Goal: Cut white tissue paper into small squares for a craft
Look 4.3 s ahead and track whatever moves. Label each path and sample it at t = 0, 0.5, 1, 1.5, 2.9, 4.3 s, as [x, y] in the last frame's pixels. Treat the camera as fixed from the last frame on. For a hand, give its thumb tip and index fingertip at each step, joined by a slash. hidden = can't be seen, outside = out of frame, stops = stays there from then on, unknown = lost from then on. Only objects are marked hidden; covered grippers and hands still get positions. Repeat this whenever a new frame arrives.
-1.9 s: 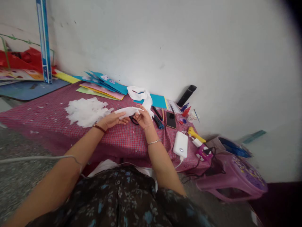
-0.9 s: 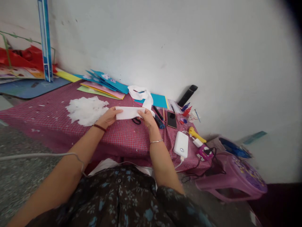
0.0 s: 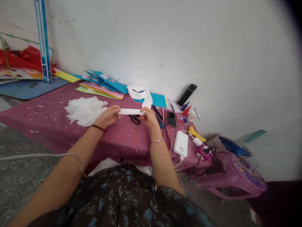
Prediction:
white tissue paper strip: [131, 112] [130, 112] [130, 112] [128, 111] [127, 104] [110, 108]
black-handled scissors: [135, 119] [135, 119] [135, 119] [135, 119] [135, 119] [130, 114]
left hand: [121, 112]/[118, 112] [119, 109]/[118, 112] [124, 115]/[124, 110] [117, 110]/[114, 108] [118, 104]/[120, 105] [111, 104]/[112, 104]
right hand: [142, 112]/[142, 112] [142, 109]/[143, 112] [139, 110]/[143, 112] [136, 113]/[137, 112] [137, 110]/[139, 110] [138, 121]/[134, 117]

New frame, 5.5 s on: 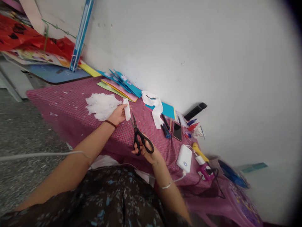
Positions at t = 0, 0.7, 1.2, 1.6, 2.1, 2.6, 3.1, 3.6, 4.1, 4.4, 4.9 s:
white tissue paper strip: [127, 110] [134, 109] [134, 110] [137, 113] [137, 116] [138, 118] [138, 119] [140, 118] [137, 126] [139, 129] [138, 125]
black-handled scissors: [138, 134] [141, 129] [142, 133] [143, 134] [144, 132] [143, 135] [144, 134] [144, 134] [144, 132] stops
left hand: [128, 105]/[129, 105] [136, 111]/[137, 110] [137, 115]/[138, 110] [138, 117]/[140, 112] [139, 122]/[141, 117] [140, 119]/[143, 117] [139, 112]/[136, 115] [139, 113]/[136, 116] [140, 117]/[137, 120] [141, 121]/[137, 123] [140, 120]/[139, 120]
right hand: [145, 142]/[138, 136] [147, 134]/[139, 137] [146, 137]/[141, 136] [150, 139]/[141, 136] [149, 136]/[140, 137] [146, 138]/[141, 139] [147, 137]/[141, 138] [147, 136]/[140, 136] [148, 136]/[141, 135] [148, 134]/[140, 133] [149, 134]/[141, 133]

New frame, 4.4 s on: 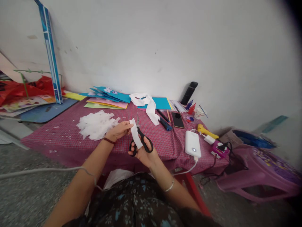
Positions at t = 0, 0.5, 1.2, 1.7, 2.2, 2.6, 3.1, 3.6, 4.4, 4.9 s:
white tissue paper strip: [135, 134] [134, 130] [124, 126] [121, 122] [124, 122] [117, 119] [116, 119] [118, 119] [119, 119] [122, 119]
black-handled scissors: [141, 136] [139, 135] [147, 129] [149, 129] [144, 137] [139, 149] [128, 151] [129, 147] [128, 145] [128, 144]
left hand: [134, 125]/[132, 129] [133, 125]/[133, 125] [123, 120]/[125, 116] [123, 115]/[123, 114] [125, 118]/[122, 111] [120, 114]/[118, 116] [121, 115]/[117, 118] [121, 115]/[118, 116] [122, 114]/[120, 118] [123, 115]/[122, 119]
right hand: [144, 136]/[136, 138] [144, 136]/[138, 138] [149, 134]/[148, 132] [151, 133]/[149, 133] [149, 145]/[144, 143] [146, 156]/[138, 153] [134, 157]/[129, 157] [134, 154]/[130, 154] [130, 150]/[128, 152] [133, 149]/[128, 151]

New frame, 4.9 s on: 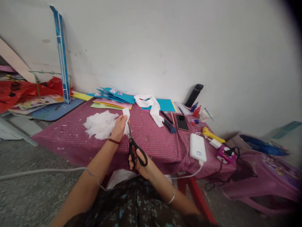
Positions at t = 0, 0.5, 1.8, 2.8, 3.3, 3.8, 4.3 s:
white tissue paper strip: [126, 120] [127, 120] [130, 123] [133, 124] [137, 126] [134, 127] [134, 126]
black-handled scissors: [133, 144] [135, 140] [137, 139] [140, 138] [144, 136] [139, 137] [139, 137]
left hand: [128, 116]/[127, 119] [129, 115]/[127, 118] [133, 117]/[132, 120] [133, 119]/[134, 120] [141, 129]/[139, 128] [135, 119]/[136, 121] [135, 120]/[133, 121]
right hand: [138, 150]/[132, 151] [139, 144]/[133, 146] [141, 142]/[134, 144] [142, 141]/[136, 142] [147, 139]/[140, 140] [142, 143]/[137, 143] [142, 142]/[137, 143]

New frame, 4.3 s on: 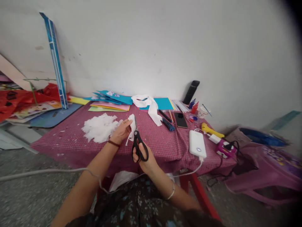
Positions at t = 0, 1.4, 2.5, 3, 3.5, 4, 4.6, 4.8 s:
white tissue paper strip: [132, 127] [122, 117] [132, 114] [133, 115] stops
black-handled scissors: [137, 138] [147, 123] [148, 125] stops
left hand: [133, 121]/[131, 122] [126, 113]/[125, 109] [131, 111]/[131, 112] [132, 111]/[130, 111] [132, 112]/[133, 113] [133, 113]/[131, 115] [132, 112]/[130, 112] [133, 111]/[130, 112]
right hand: [140, 143]/[136, 144] [150, 129]/[148, 123] [134, 108]/[137, 111] [136, 110]/[137, 111] [137, 110]/[139, 111] [135, 111]/[134, 111] stops

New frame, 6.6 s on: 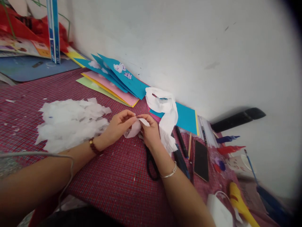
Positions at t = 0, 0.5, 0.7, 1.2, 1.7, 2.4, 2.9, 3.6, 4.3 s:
left hand: [137, 118]/[135, 119] [130, 118]/[132, 117] [129, 116]/[130, 115] [132, 118]/[131, 119] [133, 122]/[131, 123] [134, 123]/[132, 125] [136, 126]/[131, 127] [134, 113]/[135, 119] [136, 115]/[135, 118]
right hand: [139, 120]/[138, 118] [145, 115]/[140, 118] [141, 116]/[136, 123] [136, 120]/[137, 123] [139, 119]/[142, 116] [139, 120]/[140, 119] [139, 120]/[139, 121] [137, 121]/[139, 122] [136, 122]/[138, 122]

